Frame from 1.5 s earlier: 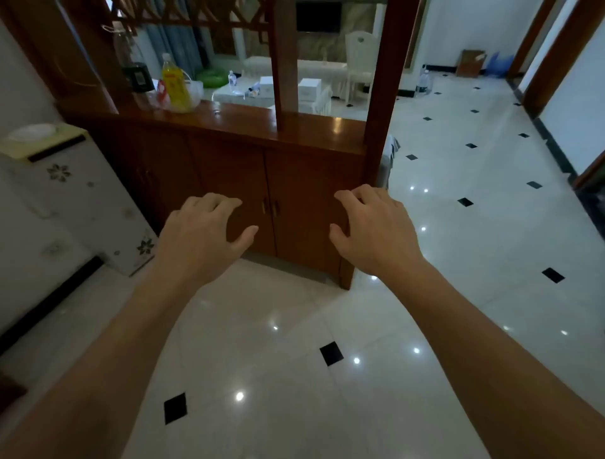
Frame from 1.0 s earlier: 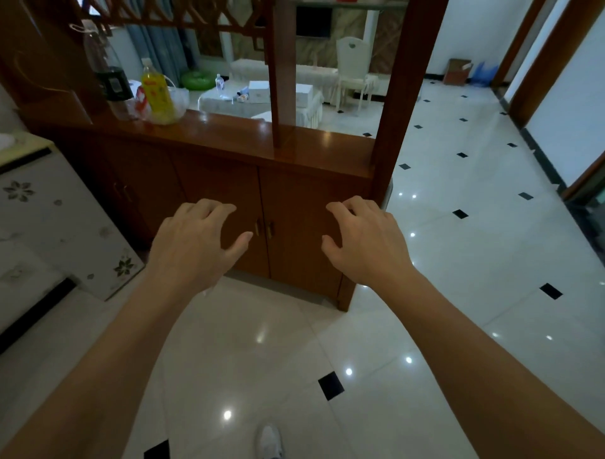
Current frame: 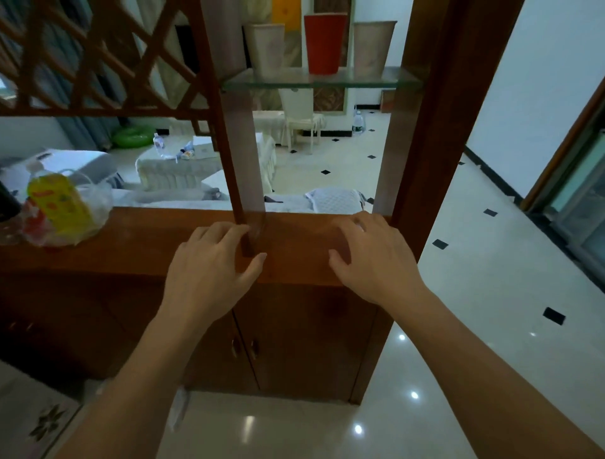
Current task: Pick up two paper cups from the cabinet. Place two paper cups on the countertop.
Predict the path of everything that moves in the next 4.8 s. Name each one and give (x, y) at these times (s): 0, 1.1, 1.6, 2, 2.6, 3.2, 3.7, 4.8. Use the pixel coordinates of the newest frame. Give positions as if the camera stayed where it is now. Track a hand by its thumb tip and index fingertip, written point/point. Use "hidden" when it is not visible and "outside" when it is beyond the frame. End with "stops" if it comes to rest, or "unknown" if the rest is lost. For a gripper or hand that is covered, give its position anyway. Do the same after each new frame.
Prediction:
red paper cup: (325, 44) (325, 44) (325, 44) (324, 44) (322, 20) (268, 135) (121, 211) hidden
white paper cup: (372, 48) (372, 48) (372, 48) (372, 49) (385, 25) (349, 146) (215, 183) hidden
left hand: (267, 254)/(248, 226) (326, 43)/(307, 10) (337, 45)/(306, 32) (342, 39)/(315, 27) (339, 9)/outside (281, 143)/(264, 112) (148, 210)/(109, 188) unknown
right hand: (331, 249)/(339, 224) (359, 62)/(388, 30) (350, 47)/(398, 26) (347, 46)/(383, 30) (360, 23)/outside (328, 150)/(358, 129) (202, 195)/(212, 168) unknown

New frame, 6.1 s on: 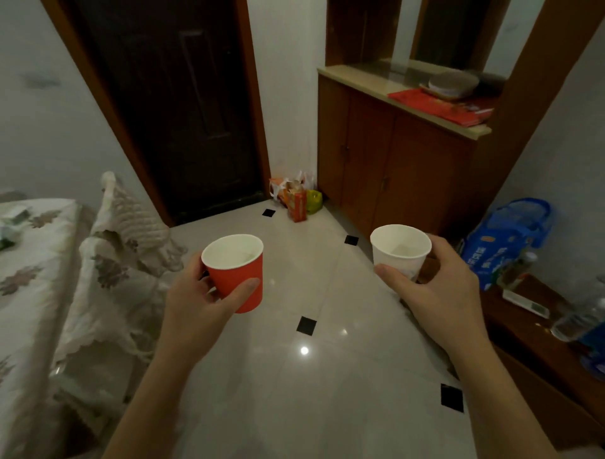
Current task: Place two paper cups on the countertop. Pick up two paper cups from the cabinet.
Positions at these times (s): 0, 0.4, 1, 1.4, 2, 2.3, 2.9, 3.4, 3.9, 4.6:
red paper cup: (235, 272) (236, 195) (237, 124) (258, 94) (286, 78) (301, 66) (351, 59) (384, 65) (388, 68) (388, 69)
white paper cup: (399, 256) (338, 179) (301, 113) (319, 93) (335, 77) (340, 65) (378, 62) (403, 66) (407, 73) (405, 71)
left hand: (252, 289)/(222, 245) (248, 204)/(226, 182) (243, 128)/(232, 116) (263, 97)/(254, 87) (291, 80)/(285, 74) (305, 69)/(301, 61) (351, 61)/(353, 57) (383, 70)/(386, 62) (386, 71)/(390, 67) (372, 77)/(376, 74)
right hand: (381, 271)/(409, 231) (325, 186)/(343, 165) (294, 116)/(307, 106) (310, 94)/(324, 87) (327, 77)/(341, 73) (334, 66)/(346, 61) (373, 66)/(384, 59) (397, 70)/(407, 68) (399, 78)/(412, 73) (400, 80)/(414, 73)

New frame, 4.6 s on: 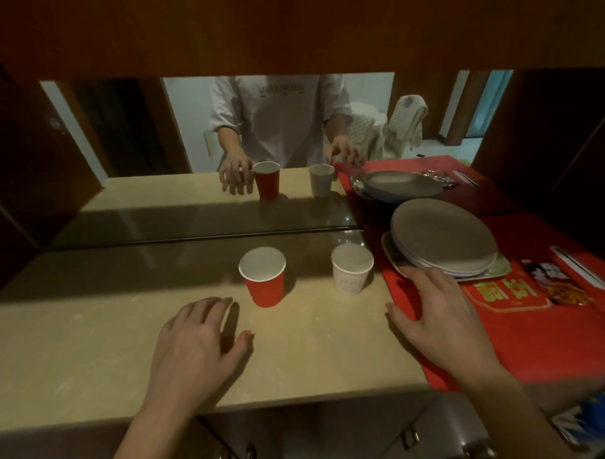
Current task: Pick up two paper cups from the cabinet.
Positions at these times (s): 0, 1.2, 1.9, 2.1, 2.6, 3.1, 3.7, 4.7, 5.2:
left hand: (249, 336)/(229, 305) outside unknown

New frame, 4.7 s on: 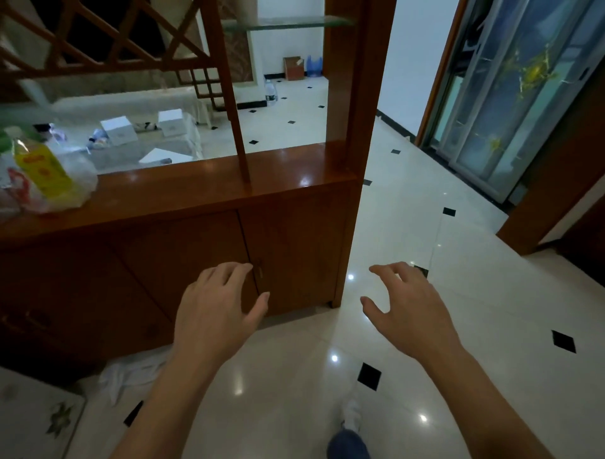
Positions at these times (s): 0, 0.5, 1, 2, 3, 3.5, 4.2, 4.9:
white paper cup: outside outside outside (245, 1) outside outside outside (244, 1)
red paper cup: hidden hidden hidden outside outside outside outside (329, 2)
left hand: (265, 295)/(248, 268) (289, 171)/(272, 158) (275, 85)/(262, 70) outside outside outside outside outside
right hand: (363, 302)/(374, 273) (346, 173)/(352, 156) (332, 90)/(338, 72) (309, 14)/(311, 6) outside outside outside outside

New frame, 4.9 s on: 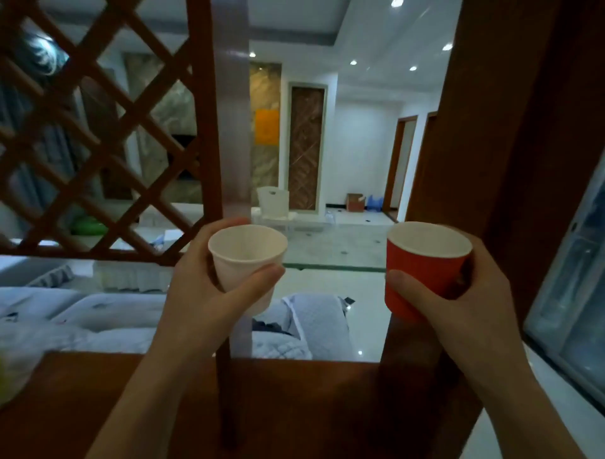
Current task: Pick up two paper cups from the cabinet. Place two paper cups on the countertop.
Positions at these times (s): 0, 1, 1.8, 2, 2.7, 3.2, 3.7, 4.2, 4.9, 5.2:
red paper cup: (424, 270) outside hidden hidden hidden hidden hidden hidden hidden hidden

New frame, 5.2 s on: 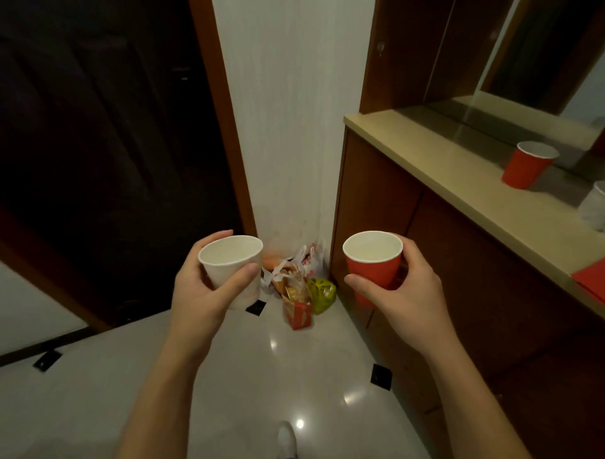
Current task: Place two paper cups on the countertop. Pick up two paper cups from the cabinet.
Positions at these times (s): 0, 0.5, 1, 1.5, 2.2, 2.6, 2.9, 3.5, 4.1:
white paper cup: (233, 271) (265, 162) (338, 122) (417, 109) (443, 113) (443, 120) stops
red paper cup: (373, 267) (349, 172) (404, 130) (466, 127) (481, 131) (481, 135) stops
left hand: (255, 271)/(231, 232) (278, 161)/(269, 141) (349, 121)/(344, 107) (425, 116)/(427, 96) (444, 123)/(449, 107) (442, 131)/(447, 118) (432, 129)/(428, 124) (414, 141)/(420, 136) (415, 180)/(440, 176)
right hand: (349, 284)/(380, 234) (329, 173)/(359, 152) (386, 127)/(415, 112) (442, 125)/(478, 112) (456, 129)/(489, 121) (454, 134)/(485, 129) (459, 141)/(498, 137) (446, 157)/(470, 159) (408, 224)/(436, 239)

